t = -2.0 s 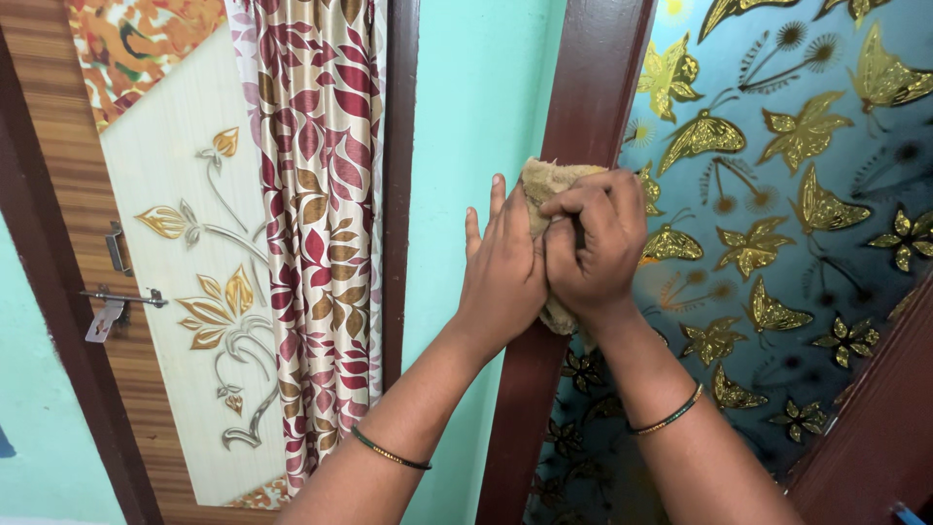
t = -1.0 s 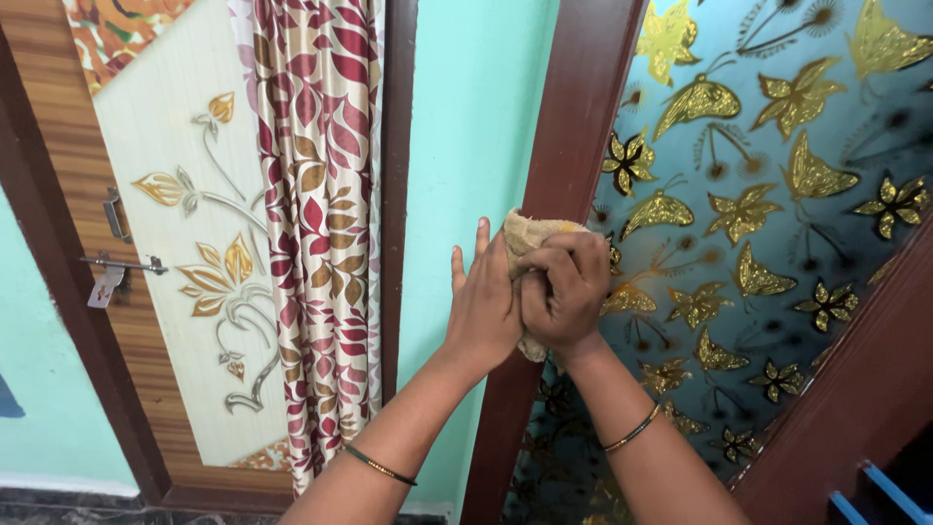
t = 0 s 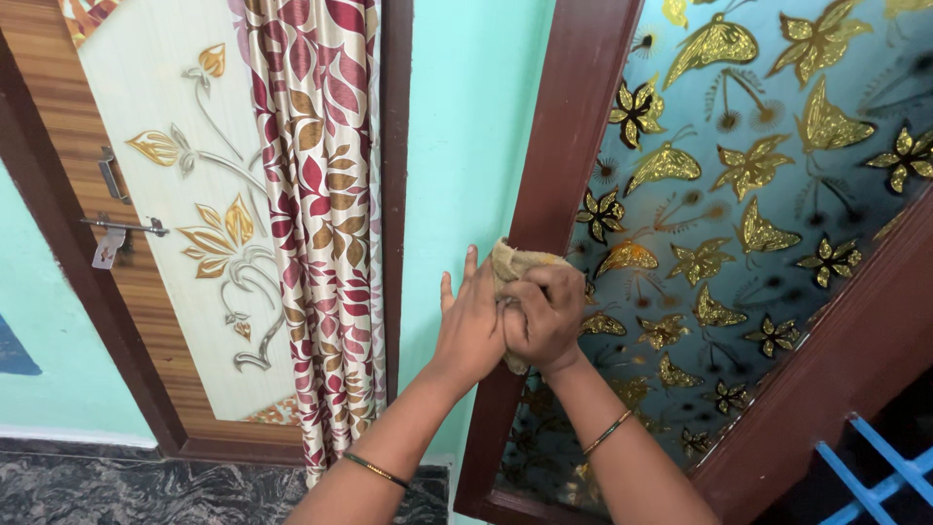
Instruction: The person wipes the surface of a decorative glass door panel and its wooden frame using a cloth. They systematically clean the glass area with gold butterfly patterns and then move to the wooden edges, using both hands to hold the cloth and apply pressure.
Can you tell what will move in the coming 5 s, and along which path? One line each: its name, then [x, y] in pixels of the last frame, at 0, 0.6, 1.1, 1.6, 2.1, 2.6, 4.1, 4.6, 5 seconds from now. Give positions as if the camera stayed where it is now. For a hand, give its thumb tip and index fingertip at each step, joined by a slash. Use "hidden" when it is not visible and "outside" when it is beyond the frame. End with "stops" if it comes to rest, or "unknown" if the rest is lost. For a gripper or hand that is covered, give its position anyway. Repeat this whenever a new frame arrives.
beige cleaning cloth: [519, 273] [507, 330] [507, 297] [554, 125] [551, 201] [532, 246] [491, 406] [512, 308] [519, 325]
left hand: [501, 303]/[490, 255] [478, 353]/[479, 306] [484, 315]/[485, 282] [488, 199]/[470, 153] [508, 233]/[519, 188] [511, 267]/[498, 252] [472, 395]/[458, 400] [485, 300]/[463, 279] [492, 324]/[489, 305]
right hand: [513, 299]/[507, 292] [494, 360]/[489, 353] [499, 326]/[488, 316] [577, 184]/[544, 140] [549, 270]/[537, 237] [537, 301]/[518, 271] [504, 449]/[482, 427] [549, 340]/[530, 332] [542, 346]/[525, 332]

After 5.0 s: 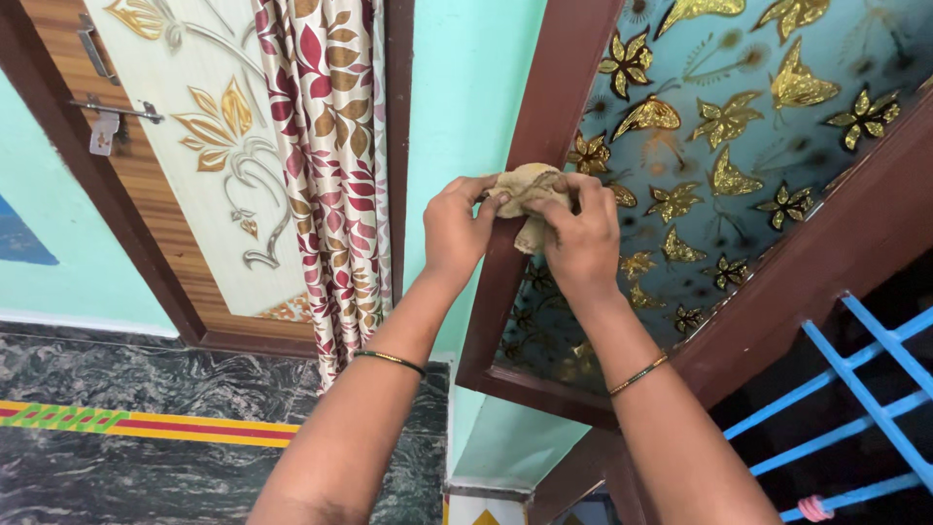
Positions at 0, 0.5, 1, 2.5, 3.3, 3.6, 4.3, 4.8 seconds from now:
beige cleaning cloth: [528, 195] [519, 209] [508, 246] [482, 344] [505, 264] [502, 271] [489, 309] [480, 333]
left hand: [501, 194]/[498, 175] [495, 208]/[489, 199] [487, 245]/[481, 237] [463, 337]/[457, 327] [494, 263]/[484, 246] [487, 272]/[481, 261] [475, 308]/[473, 301] [467, 331]/[463, 325]
right hand: [550, 217]/[534, 200] [541, 234]/[526, 218] [528, 268]/[512, 251] [505, 362]/[489, 348] [520, 293]/[504, 269] [514, 299]/[499, 278] [502, 333]/[489, 316] [494, 352]/[478, 336]

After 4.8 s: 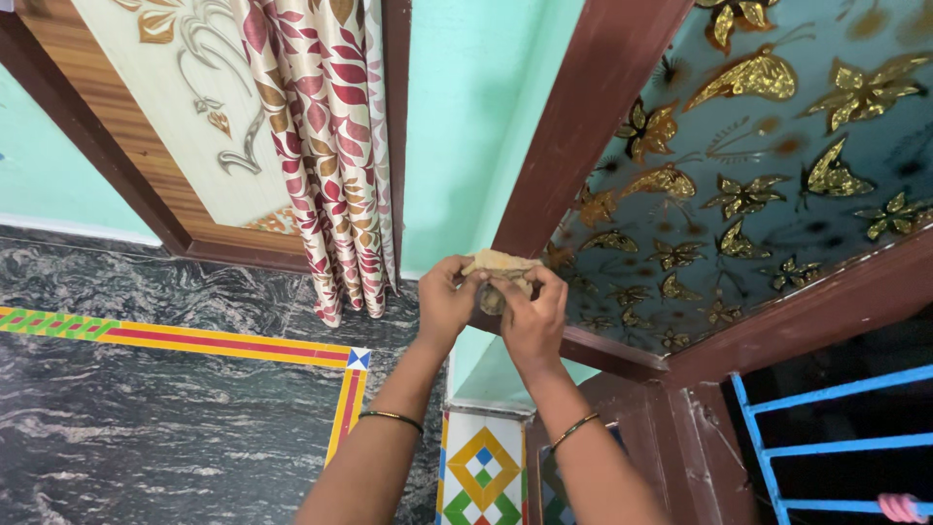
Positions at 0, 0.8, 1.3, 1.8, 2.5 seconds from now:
beige cleaning cloth: [497, 273] [486, 312] [501, 275] [500, 279] [484, 307]
left hand: [481, 270]/[476, 261] [474, 318]/[462, 314] [471, 270]/[471, 253] [476, 284]/[471, 270] [463, 319]/[457, 309]
right hand: [513, 297]/[495, 278] [500, 347]/[483, 323] [519, 316]/[509, 290] [506, 319]/[496, 289] [486, 333]/[478, 315]

